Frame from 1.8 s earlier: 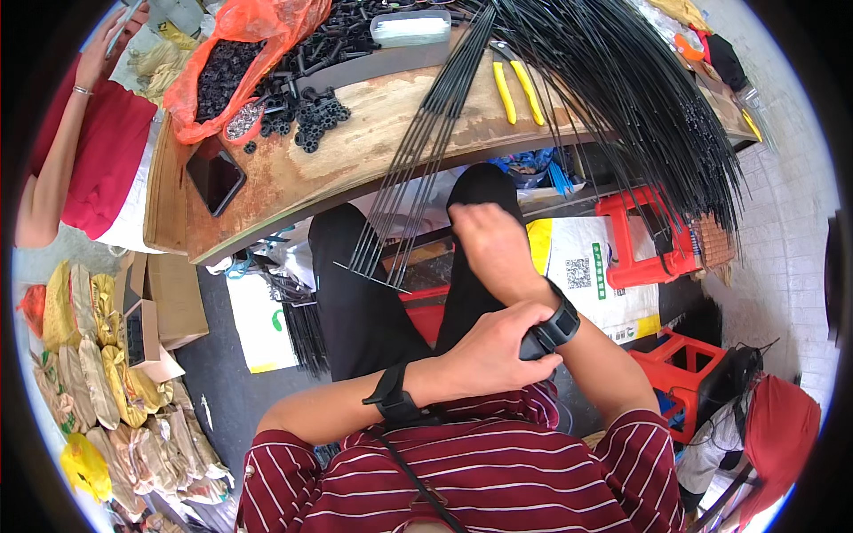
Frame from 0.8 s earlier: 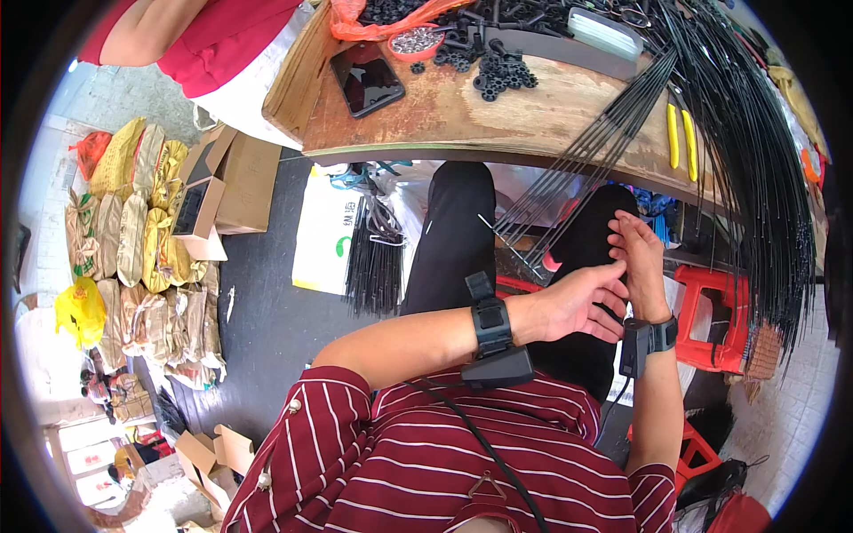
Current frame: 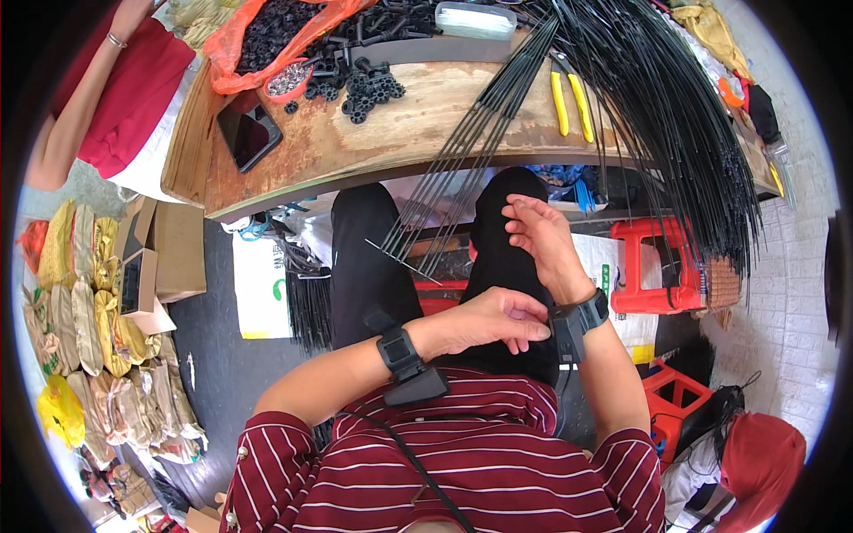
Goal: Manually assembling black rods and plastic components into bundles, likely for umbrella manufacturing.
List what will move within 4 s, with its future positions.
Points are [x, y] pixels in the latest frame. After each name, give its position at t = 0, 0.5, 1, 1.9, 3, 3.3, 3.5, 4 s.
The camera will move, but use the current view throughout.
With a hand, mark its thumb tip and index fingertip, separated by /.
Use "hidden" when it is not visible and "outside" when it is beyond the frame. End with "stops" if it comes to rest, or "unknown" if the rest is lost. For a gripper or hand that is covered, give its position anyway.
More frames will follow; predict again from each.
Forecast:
bundle of black umbrella ribs on a wire: [469, 136] [466, 133] [454, 149] stops
left hand: [544, 332]/[547, 329] [538, 321]/[548, 317] [546, 345]/[556, 340] [549, 320]/[551, 316] [539, 285]/[558, 291] [558, 261]/[588, 286] [572, 263]/[590, 287] [574, 282]/[588, 296]
right hand: [518, 202]/[508, 198] [422, 276]/[403, 272] [412, 331]/[411, 343] [447, 424]/[465, 425] [591, 211]/[583, 220] [591, 184]/[586, 187] [586, 176]/[582, 176] [576, 178]/[574, 182]

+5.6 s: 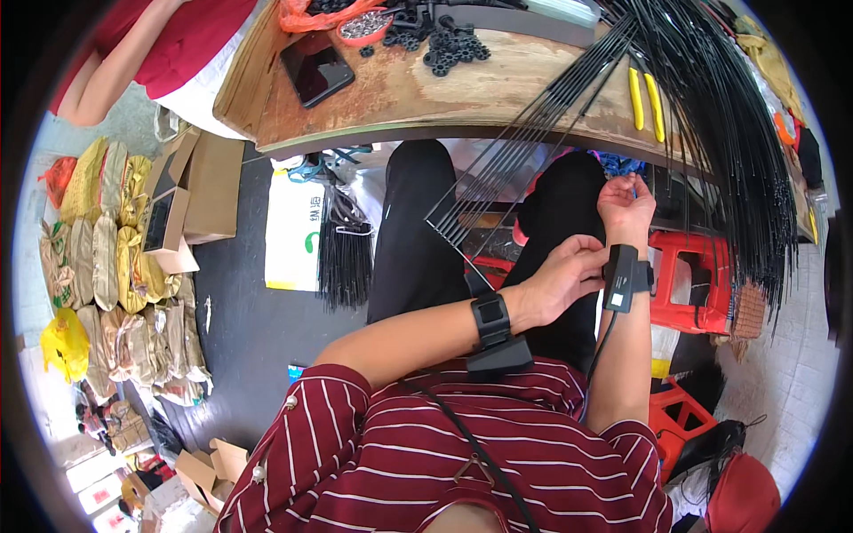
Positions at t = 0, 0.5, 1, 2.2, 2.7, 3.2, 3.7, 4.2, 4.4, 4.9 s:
left hand: [607, 251]/[605, 249] [602, 268]/[605, 276] [622, 311]/[625, 273] [597, 265]/[603, 277] [530, 259]/[544, 281] [490, 246]/[487, 235] [480, 267]/[480, 269] [464, 238]/[486, 244] [454, 219]/[488, 229] [423, 237]/[439, 248]
right hand: [636, 174]/[636, 177] [634, 168]/[634, 171] [624, 180]/[615, 189] [631, 173]/[627, 176] [619, 217]/[614, 224] [555, 233]/[561, 237] [585, 206]/[578, 216] [612, 216]/[608, 212] [614, 215]/[607, 212] [603, 202]/[596, 209]

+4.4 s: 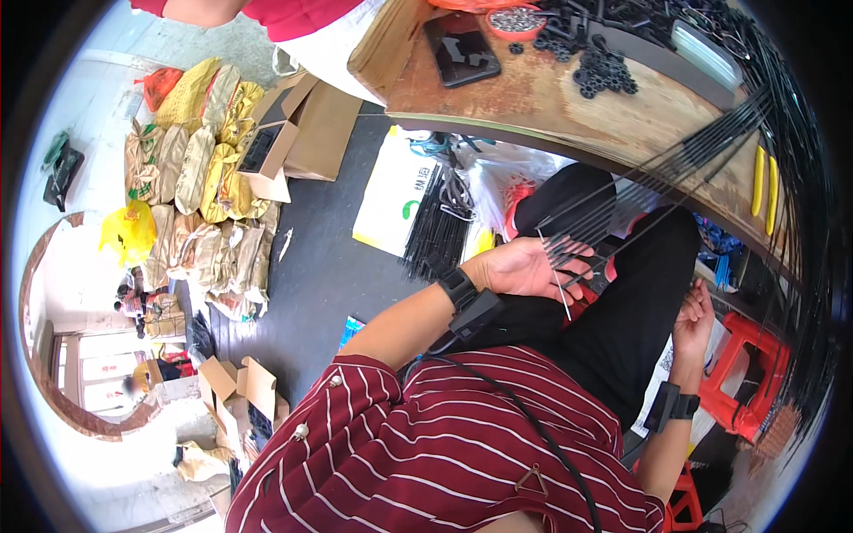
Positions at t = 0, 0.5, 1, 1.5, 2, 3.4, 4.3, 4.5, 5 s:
left hand: [562, 237]/[589, 257] [528, 244]/[539, 260] [534, 261]/[535, 277] [533, 265]/[534, 281] [541, 271]/[541, 288] [548, 299]/[540, 301] [541, 238]/[541, 242] [547, 232]/[542, 244] [535, 170]/[547, 184]
right hand: [703, 285]/[699, 279] [699, 269]/[690, 273] [681, 273]/[669, 279] unknown

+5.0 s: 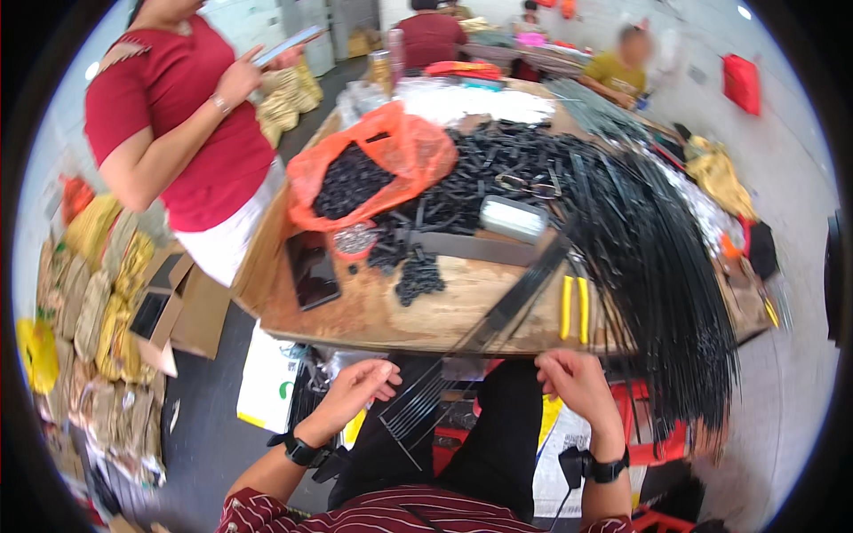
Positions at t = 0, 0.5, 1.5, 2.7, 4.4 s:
bundle of black umbrella ribs on a wire: [486, 330] [498, 337] [525, 343] [533, 337] [522, 318]
left hand: [384, 367]/[397, 372] [460, 384]/[464, 392] [512, 378]/[523, 384] [535, 343]/[543, 364] [514, 387]/[512, 391]
right hand: [546, 361]/[542, 371] [561, 282]/[559, 291] [561, 314]/[554, 334] [565, 308]/[556, 324] [524, 299]/[519, 305]

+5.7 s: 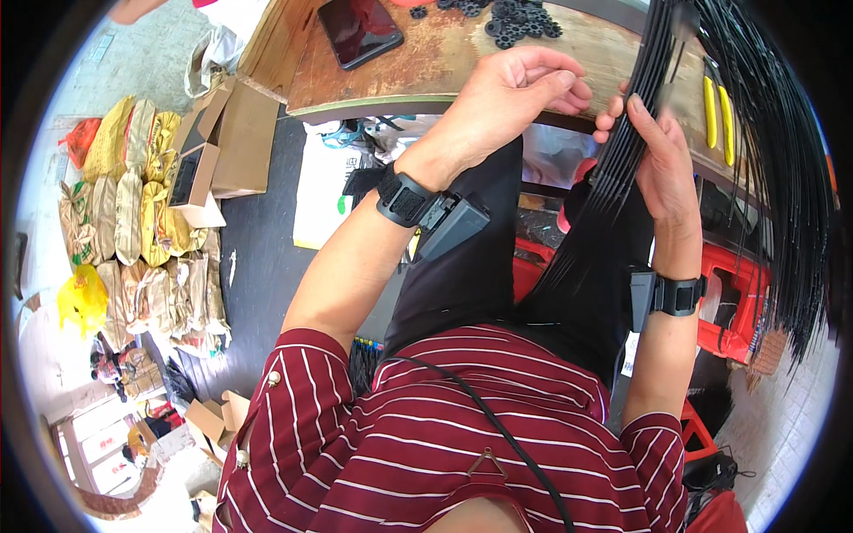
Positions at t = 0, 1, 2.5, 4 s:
bundle of black umbrella ribs on a wire: [626, 140] [610, 69] [654, 94] [551, 100]
left hand: [570, 76]/[583, 73] outside/[652, 11] [599, 182]/[609, 176] [586, 70]/[592, 86]
right hand: [635, 102]/[615, 93] [588, 90]/[565, 98] [660, 30]/[637, 32] [686, 46]/[677, 55]

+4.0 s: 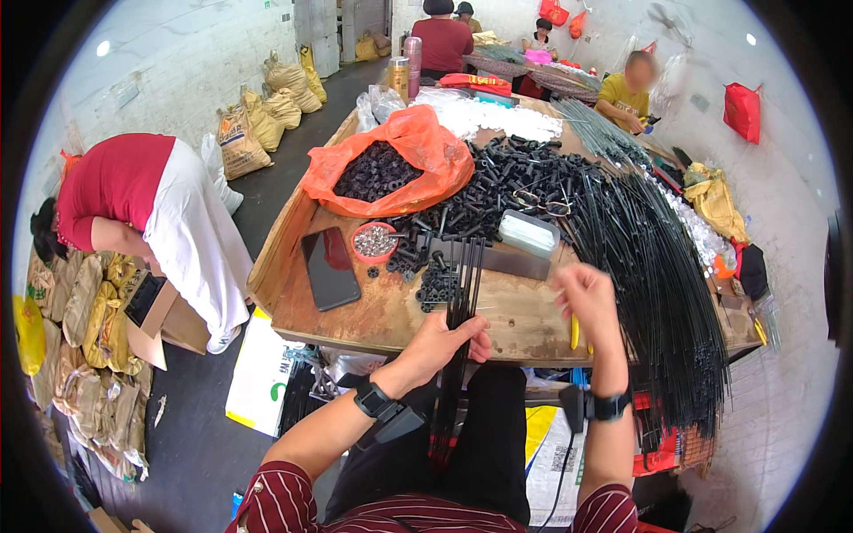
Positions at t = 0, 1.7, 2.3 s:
metal-framed eyeglasses: [541, 203] [557, 256] [489, 377]
left hand: [482, 321]/[486, 328] [455, 331]/[437, 309] [441, 370]/[448, 361]
right hand: [561, 275]/[555, 282] [602, 227]/[598, 228] [541, 340]/[540, 335]

